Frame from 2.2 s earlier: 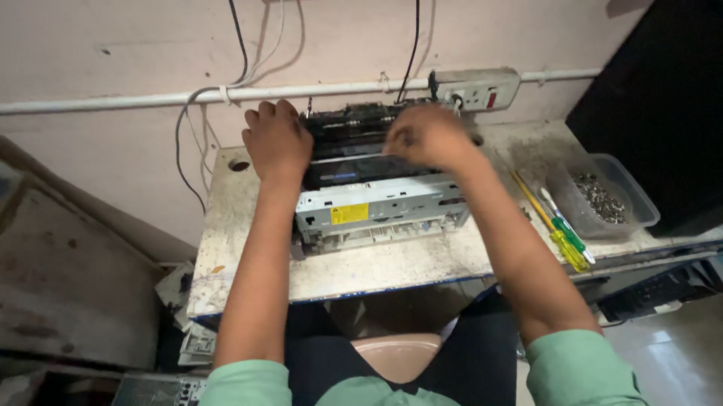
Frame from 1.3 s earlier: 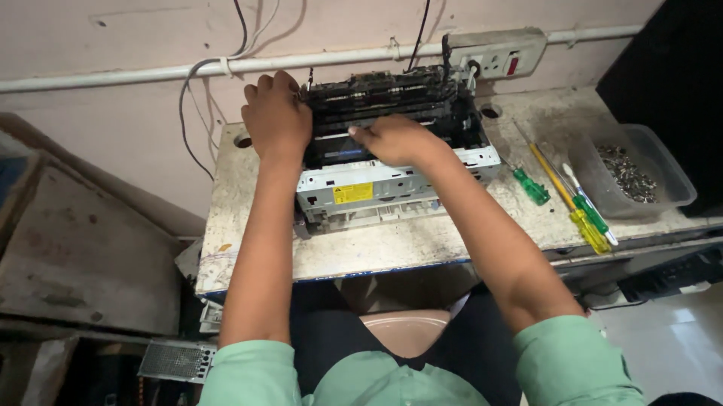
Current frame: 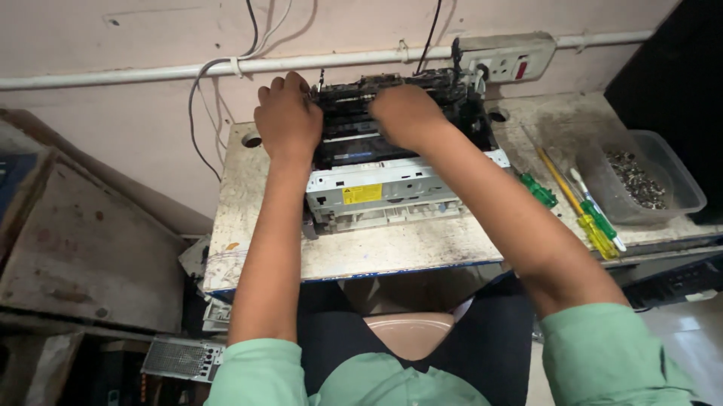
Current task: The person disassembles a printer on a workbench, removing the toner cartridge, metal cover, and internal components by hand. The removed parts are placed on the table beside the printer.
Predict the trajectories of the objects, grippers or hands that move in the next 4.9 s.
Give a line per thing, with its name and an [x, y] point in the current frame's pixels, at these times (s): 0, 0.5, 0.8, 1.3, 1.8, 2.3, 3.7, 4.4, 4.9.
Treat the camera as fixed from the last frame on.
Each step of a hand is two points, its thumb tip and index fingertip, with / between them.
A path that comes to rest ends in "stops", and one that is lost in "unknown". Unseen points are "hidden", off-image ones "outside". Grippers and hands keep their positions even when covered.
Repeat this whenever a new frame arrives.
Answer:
right hand: [390, 123]/[387, 122] [388, 129]/[388, 133] [394, 112]/[387, 108] [390, 126]/[377, 110] [390, 140]/[382, 135] [388, 120]/[388, 125] [378, 119]/[379, 123] [393, 129]/[386, 121] [489, 82]/[481, 78]

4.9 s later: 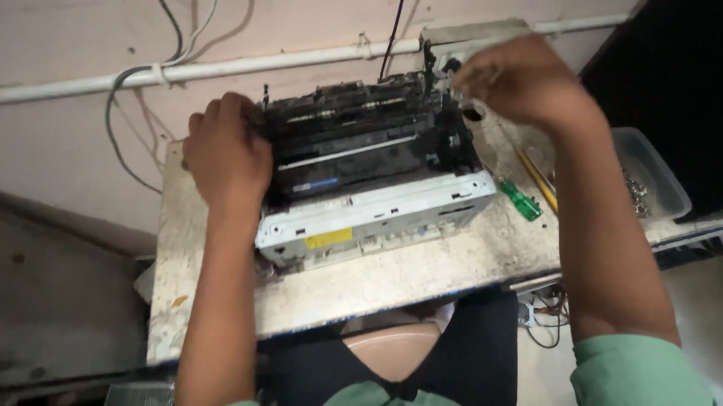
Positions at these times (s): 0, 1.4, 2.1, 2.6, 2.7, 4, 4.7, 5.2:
left hand: [246, 134]/[248, 112] [251, 146]/[254, 119] [249, 144]/[252, 118] [248, 141]/[253, 118] [249, 144]/[253, 119] [252, 148]/[254, 121] [183, 136]/[170, 125] [421, 243]/[370, 166]
right hand: [465, 86]/[456, 80] [408, 162]/[419, 142] [362, 186]/[353, 177] [331, 180]/[357, 180] [330, 183]/[359, 181] [378, 250]/[368, 191] [406, 233]/[394, 171] [552, 195]/[583, 182]

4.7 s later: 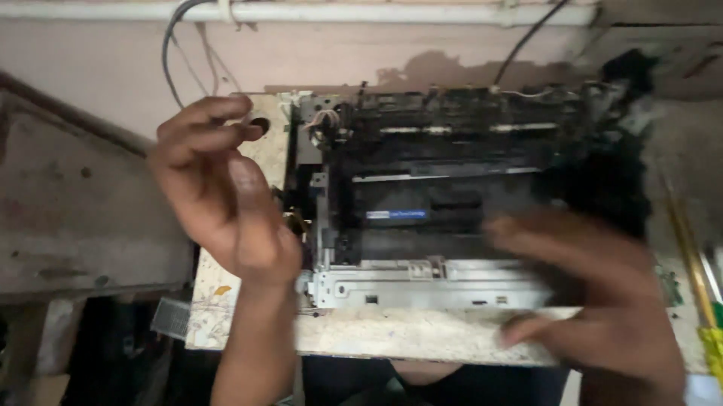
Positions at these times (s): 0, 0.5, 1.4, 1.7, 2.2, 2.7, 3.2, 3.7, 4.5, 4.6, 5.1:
black toner cartridge: [452, 206] [457, 198] [451, 195] [448, 185] [450, 176] [481, 176] [476, 199] [484, 198] [495, 194] stops
left hand: [243, 159]/[227, 138] [517, 334]/[477, 213] [504, 302]/[462, 209] [509, 305]/[462, 217] [519, 305]/[460, 229] [451, 205]/[457, 183] [440, 247]/[444, 226] [444, 235]/[448, 216] [456, 211]/[467, 204] [455, 220]/[464, 203] [466, 219]/[470, 196]
right hand: [509, 339]/[515, 242] outside [554, 188]/[559, 187] [547, 169]/[551, 174] [550, 186]/[559, 178] [576, 202]/[563, 196] [632, 219]/[626, 180] [585, 231]/[587, 212] [585, 214]/[581, 215] [583, 213]/[580, 210] [549, 191]/[550, 188]

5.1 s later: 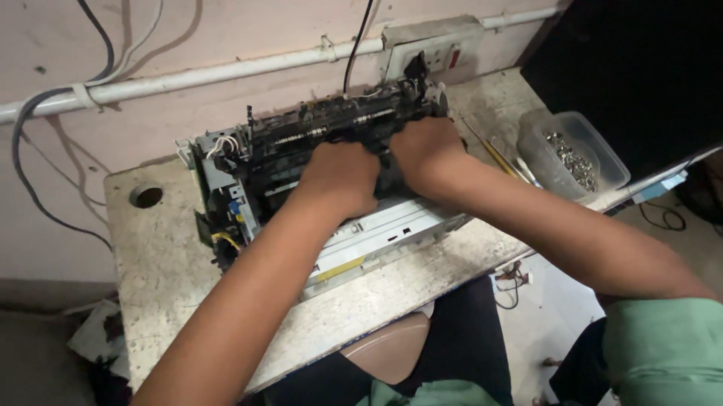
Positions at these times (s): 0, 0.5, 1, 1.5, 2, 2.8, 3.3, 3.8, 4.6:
black toner cartridge: [378, 175] [380, 171] [372, 170] [368, 168] [361, 176] [406, 172] [420, 256] [480, 269] [524, 150]
small white plastic piece: hidden hidden hidden [499, 113] [570, 167] stops
left hand: [365, 200]/[361, 183] [361, 197]/[360, 179] [354, 194]/[352, 175] [349, 192]/[347, 180] [426, 243]/[358, 210] [416, 192]/[374, 165] [437, 280]/[439, 277] [473, 312]/[486, 300] [271, 288]/[216, 271]
right hand: [411, 159]/[410, 158] [429, 159]/[430, 156] [389, 141]/[386, 141] [541, 98]/[561, 102] [533, 139]/[543, 129] [481, 148]/[486, 130] [513, 249]/[491, 217] [548, 256]/[523, 224] [559, 180]/[564, 169]

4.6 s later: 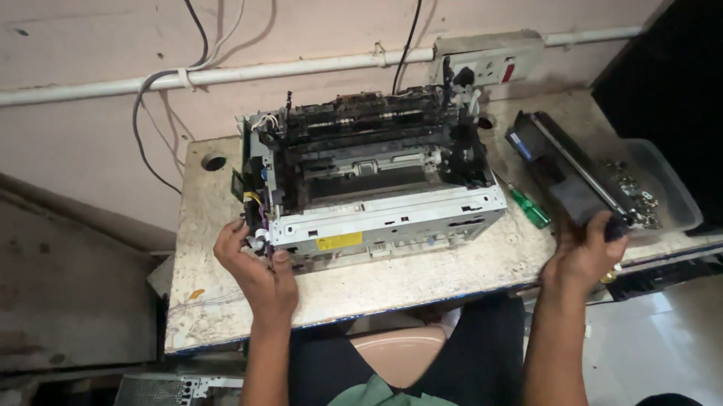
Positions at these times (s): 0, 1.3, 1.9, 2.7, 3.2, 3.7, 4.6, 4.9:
black toner cartridge: [567, 171] [560, 187] stops
left hand: [283, 249]/[246, 226] [282, 241]/[262, 219] [273, 245]/[262, 219] [266, 249]/[263, 220] [273, 251]/[263, 220] [281, 249]/[260, 211] [283, 249]/[264, 212] [293, 243]/[271, 213]
right hand: [606, 210]/[617, 200] [438, 243]/[467, 197] [366, 245]/[393, 191] [387, 253]/[362, 196] [393, 254]/[365, 201] [386, 244]/[367, 187] [400, 240]/[367, 192] [408, 239]/[373, 193]

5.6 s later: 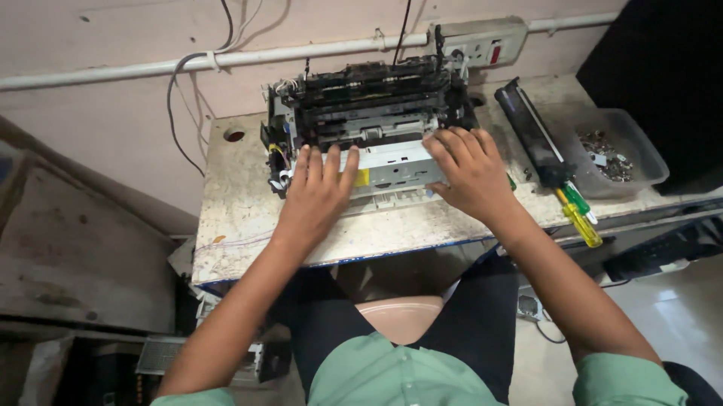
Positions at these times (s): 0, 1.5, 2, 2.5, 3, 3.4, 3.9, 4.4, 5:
open printer chassis: [371, 138] [375, 137] [377, 143] [374, 132] [370, 118] [376, 140] [382, 142] stops
left hand: [335, 181]/[349, 145] [332, 187]/[293, 153] [321, 191]/[288, 182] [327, 183]/[295, 155] [315, 155]/[284, 139] [327, 192]/[296, 190] [324, 194]/[294, 187] [301, 198]/[293, 165] [305, 202]/[294, 166]
right hand: [433, 186]/[428, 140] [437, 171]/[457, 132] [434, 176]/[474, 148] [436, 165]/[468, 130] [425, 143]/[458, 105] [435, 179]/[467, 154] [355, 210]/[341, 190] [353, 206]/[344, 195] [343, 199]/[337, 194]

